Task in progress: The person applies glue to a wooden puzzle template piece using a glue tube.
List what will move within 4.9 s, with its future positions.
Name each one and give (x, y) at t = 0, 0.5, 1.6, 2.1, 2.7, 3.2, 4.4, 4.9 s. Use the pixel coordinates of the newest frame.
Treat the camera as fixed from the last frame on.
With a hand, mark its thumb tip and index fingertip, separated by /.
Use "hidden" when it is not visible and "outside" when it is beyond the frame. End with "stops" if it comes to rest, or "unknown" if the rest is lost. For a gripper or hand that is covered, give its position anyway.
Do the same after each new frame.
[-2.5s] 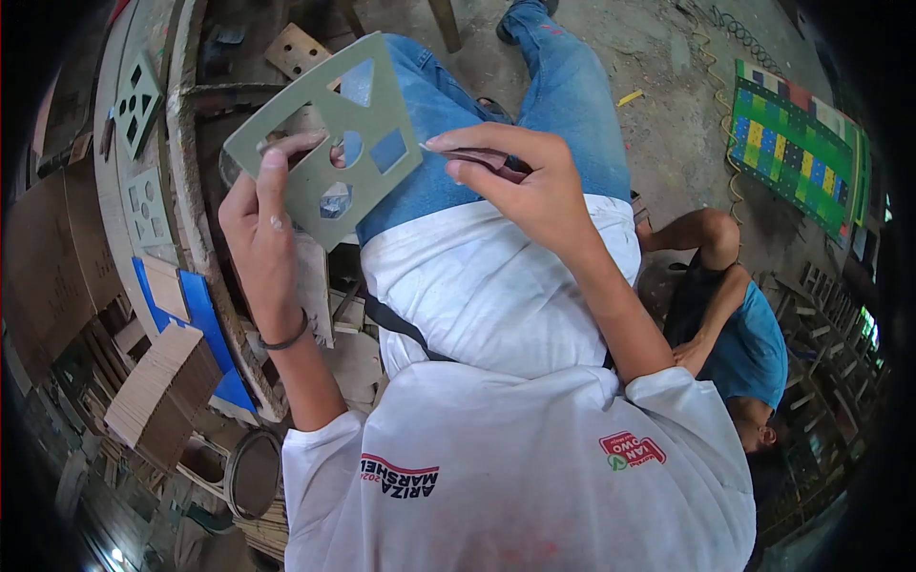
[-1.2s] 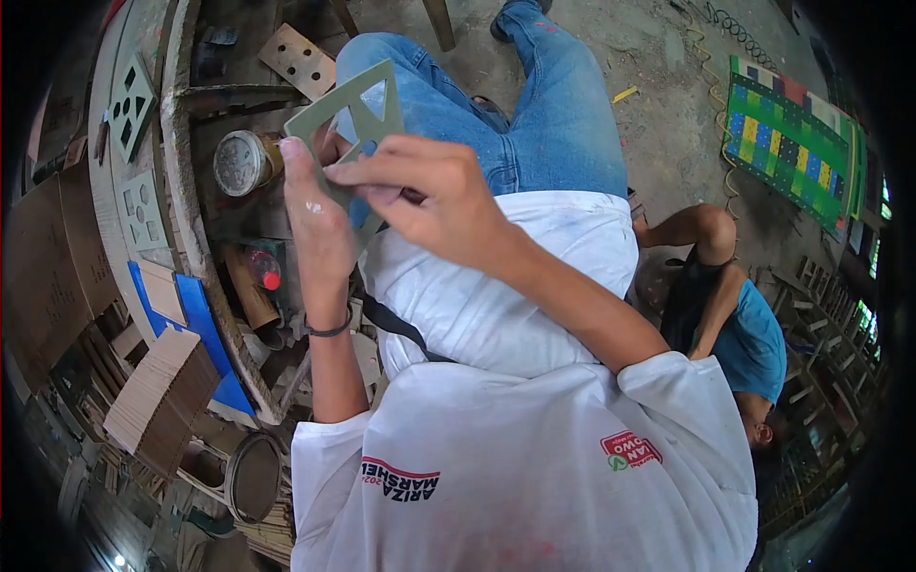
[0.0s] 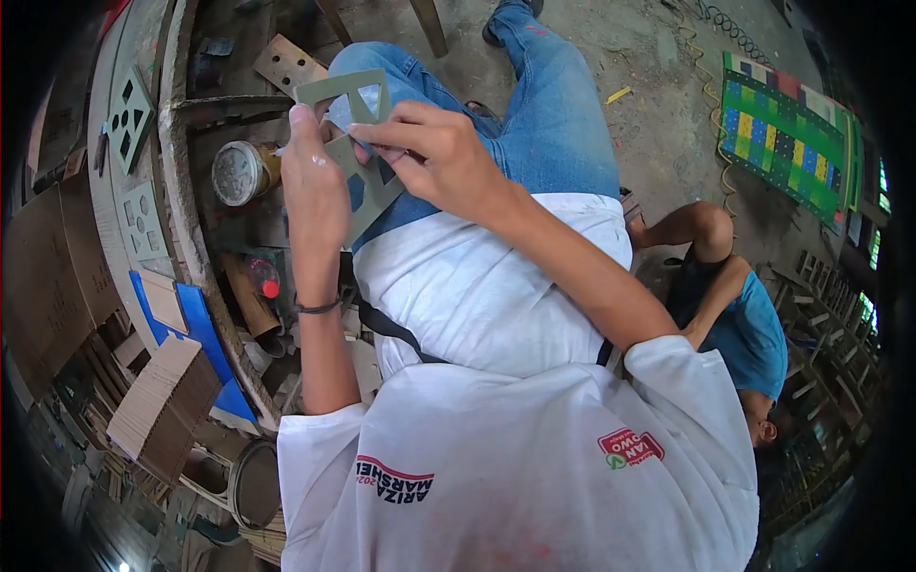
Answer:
green wooden board with shape cutouts: (358, 152) (368, 148) (364, 148) (367, 188) (323, 151) (303, 167) (308, 154) (309, 144)
folded piece of sandpaper: (401, 152) (411, 86) hidden (434, 75) (423, 142) (407, 189) (390, 164) (388, 155)
left hand: (296, 107)/(346, 97) (314, 94)/(364, 91) (306, 102)/(362, 93) (342, 115)/(359, 127) (278, 202)/(286, 127) (282, 166)/(277, 138) (289, 144)/(287, 114) (287, 134)/(306, 103)
right hand: (383, 155)/(359, 135) (414, 112)/(367, 92) (395, 143)/(370, 126) (406, 129)/(391, 62) (388, 146)/(386, 134) (398, 196)/(377, 175) (388, 202)/(358, 190) (388, 185)/(361, 178)

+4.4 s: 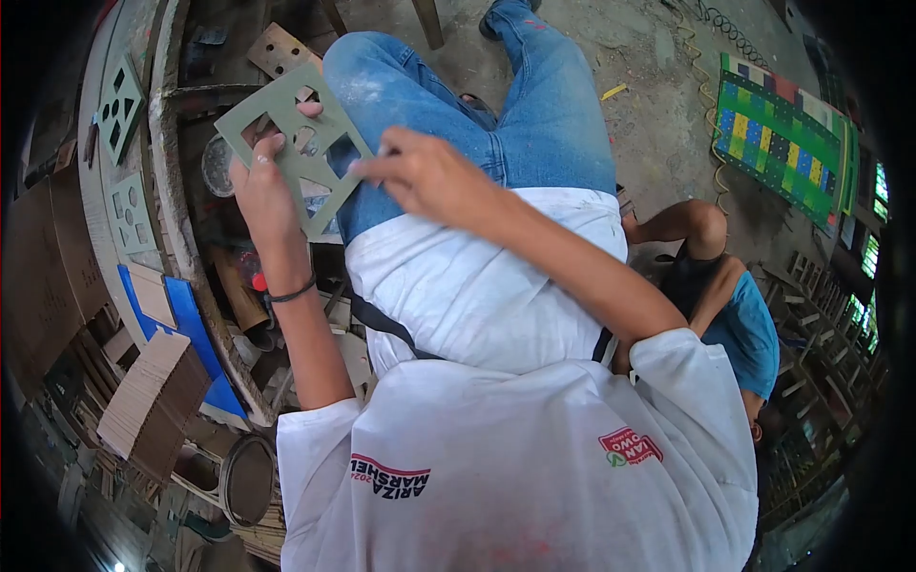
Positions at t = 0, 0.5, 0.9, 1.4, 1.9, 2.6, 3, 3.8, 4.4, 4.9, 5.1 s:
green wooden board with shape cutouts: (302, 143) (304, 133) (313, 126) (343, 88) (313, 141) (339, 113) (335, 115) (354, 124) (322, 151) (332, 150) (333, 188)
folded piece of sandpaper: (386, 154) (384, 145) (388, 147) (393, 150) (352, 195) (380, 160) (381, 160) (572, 517) (486, 262) (428, 108) (421, 119)
left hand: (283, 132)/(282, 101) (281, 121)/(301, 91) (286, 113)/(290, 94) (349, 139)/(340, 98) (257, 96)/(289, 101) (304, 54)/(334, 68) (298, 55)/(329, 71) (319, 111)/(325, 98) (249, 155)/(248, 129) (237, 159)/(266, 150) (265, 154)/(285, 147)
right hand: (383, 194)/(352, 181) (384, 176)/(355, 169) (390, 170)/(357, 160) (395, 159)/(367, 149) (347, 234)/(318, 224) (373, 194)/(338, 178) (375, 188)/(342, 173) (610, 569)/(615, 450) (483, 321)/(464, 292) (384, 136)/(389, 123) (375, 137)/(377, 133)

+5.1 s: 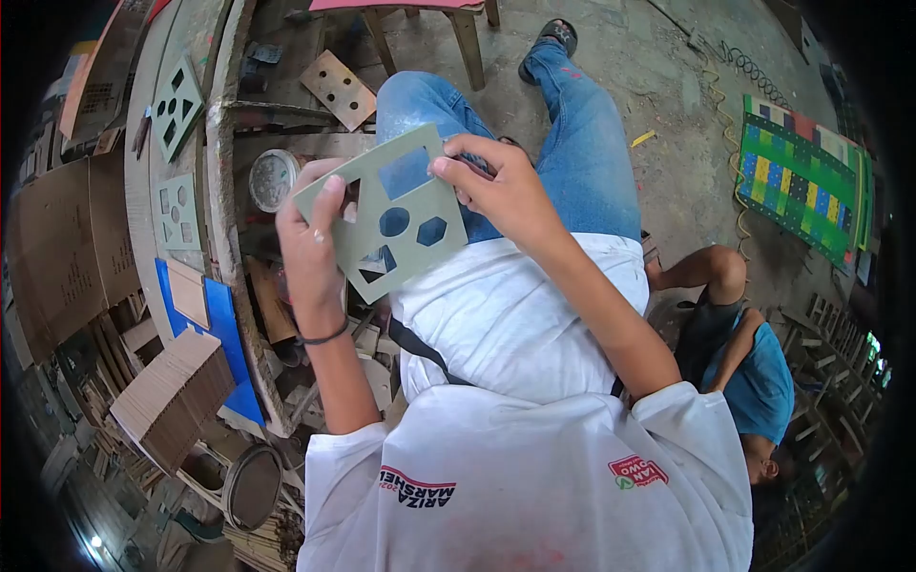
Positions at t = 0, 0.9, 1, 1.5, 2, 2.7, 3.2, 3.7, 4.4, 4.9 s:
green wooden board with shape cutouts: (391, 217) (384, 195) (384, 194) (390, 189) (399, 182) (409, 175) (411, 174) (434, 172) stops
folded piece of sandpaper: (472, 163) (439, 155) (425, 174) (433, 169) (452, 140) (470, 132) (479, 149) (493, 155) stops
left hand: (334, 178)/(351, 174) (347, 154)/(364, 153) (352, 150)/(366, 151) (356, 145)/(369, 151) (376, 127)/(382, 133) (392, 115)/(400, 124) (399, 115)/(402, 121) (426, 124)/(422, 126) stops
right hand: (431, 175)/(432, 171) (437, 182)/(411, 158) (425, 203)/(396, 179) (434, 197)/(404, 174) (462, 151)/(426, 139) (477, 147)/(440, 137) (466, 159)/(456, 139) (474, 119)/(460, 122) (472, 124)/(467, 124) (473, 120)/(468, 120)

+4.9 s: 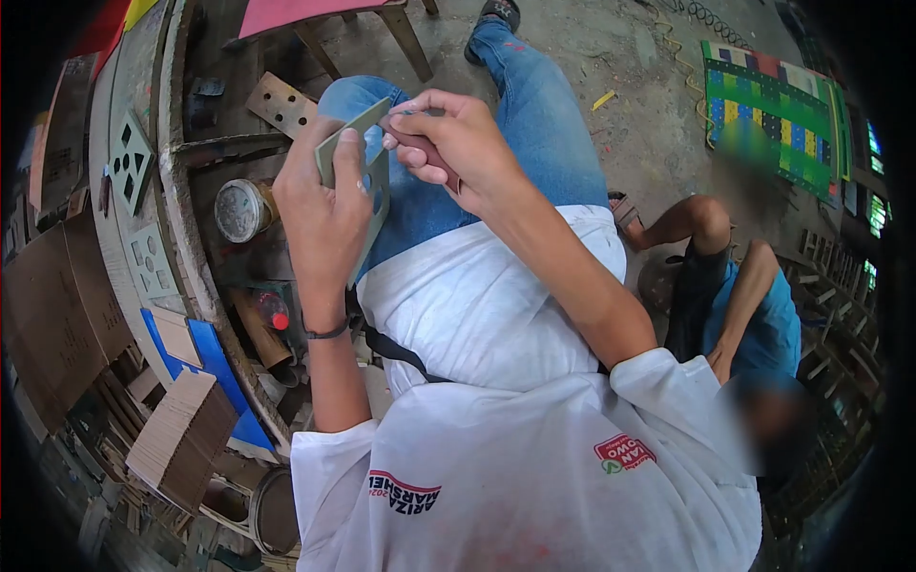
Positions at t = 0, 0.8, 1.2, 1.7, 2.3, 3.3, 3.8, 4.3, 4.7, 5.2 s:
green wooden board with shape cutouts: (369, 180) (376, 173) (377, 171) (369, 181) (357, 188) (354, 191) (339, 196) stops
folded piece of sandpaper: (422, 149) (416, 148) (411, 152) (405, 151) (391, 159) (395, 150) (419, 160) (375, 224) (391, 226) (404, 182)
left hand: (348, 134)/(347, 135) (355, 138)/(351, 136) (355, 143)/(353, 142) (344, 148)/(342, 148) (326, 141)/(327, 145) (323, 138)/(329, 145) (297, 151)/(310, 158) (297, 153)/(308, 162) (295, 151)/(306, 160) (286, 148)/(309, 154)
right hand: (399, 118)/(395, 119) (385, 122)/(389, 125) (380, 128)/(381, 132) (382, 122)/(380, 126) (374, 164)/(362, 148) (386, 164)/(369, 153) (404, 173)/(376, 152) (378, 241)/(339, 155) (382, 242)/(340, 170) (427, 193)/(358, 167)

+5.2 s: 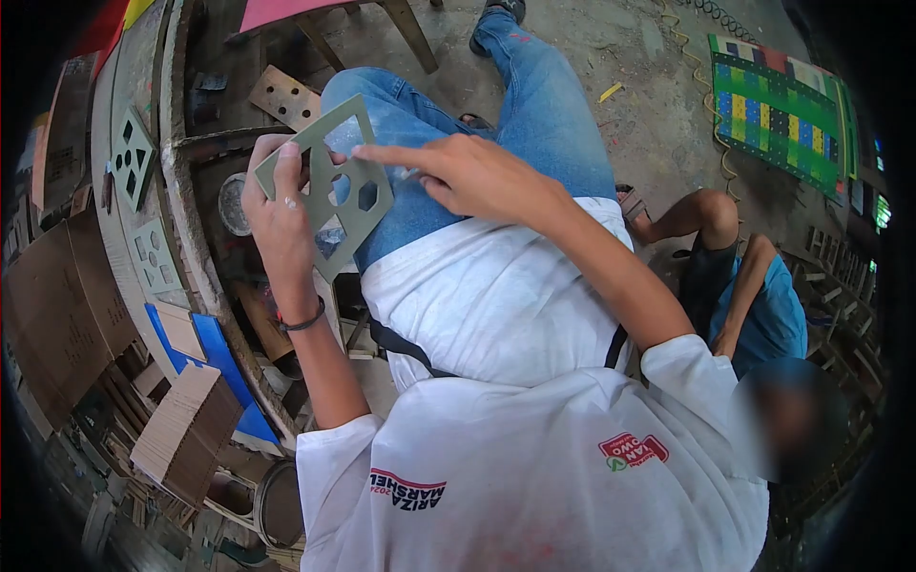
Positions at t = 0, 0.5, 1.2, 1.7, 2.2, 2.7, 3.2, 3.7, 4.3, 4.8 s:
green wooden board with shape cutouts: (336, 187) (339, 180) (338, 175) (345, 165) (336, 168) (340, 165) (341, 176) (330, 185) (327, 186) (346, 174)
folded piece of sandpaper: (408, 173) (430, 136) (428, 138) (425, 128) (426, 127) (425, 118) (395, 169) (409, 168) (378, 190) (385, 166)
left hand: (287, 140)/(311, 146) (298, 124)/(321, 128) (302, 115)/(321, 121) (319, 100)/(336, 109) (298, 110)/(315, 115) (312, 106)/(331, 111) (297, 115)/(315, 125) (248, 136)/(305, 137) (230, 152)/(292, 145) (272, 130)/(315, 148)
right hand: (432, 184)/(361, 159) (417, 137)/(383, 115) (428, 147)/(395, 125) (415, 147)/(387, 127) (417, 140)/(381, 123) (415, 133)/(386, 115) (373, 169)/(346, 151) (383, 163)/(356, 142) (358, 186)/(328, 168) (368, 171)/(327, 140)

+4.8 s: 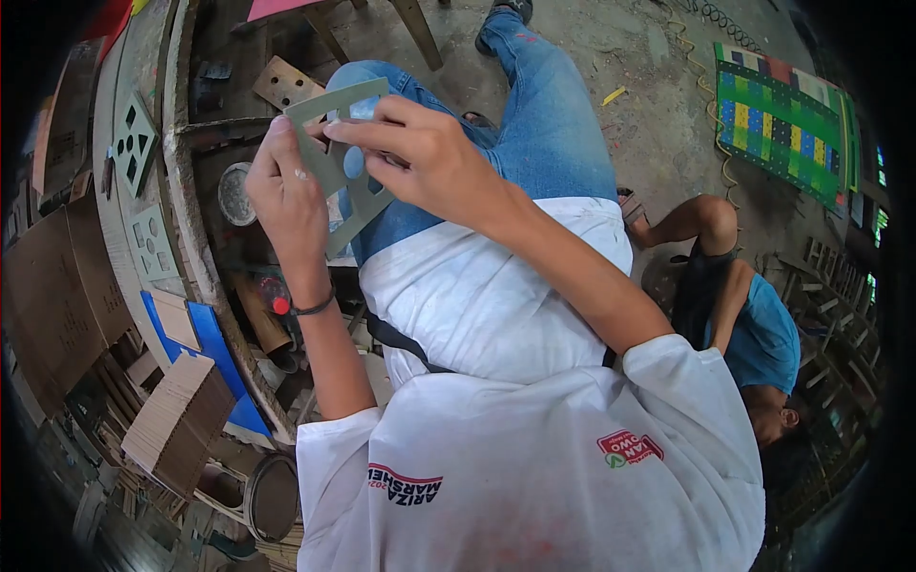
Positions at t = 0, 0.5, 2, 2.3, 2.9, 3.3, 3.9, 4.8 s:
green wooden board with shape cutouts: (349, 163) (350, 163) (306, 222) (309, 229) (333, 229) (334, 234) (405, 224) (437, 220)
folded piece of sandpaper: (389, 157) (393, 142) (418, 178) (420, 159) (418, 160) (422, 160) (447, 146) (459, 155)
left hand: (278, 116)/(319, 136) (284, 120)/(316, 127) (310, 141)/(333, 175) (337, 156)/(355, 176) (348, 167)/(369, 166) (367, 176)/(391, 180) (362, 131)/(408, 170) (384, 127)/(428, 159)
right hand: (372, 161)/(332, 128) (371, 144)/(342, 120) (400, 180)/(375, 150) (396, 156)/(362, 139) (412, 174)/(375, 159) (416, 190)/(374, 187) (434, 181)/(397, 162) (433, 169)/(399, 147)

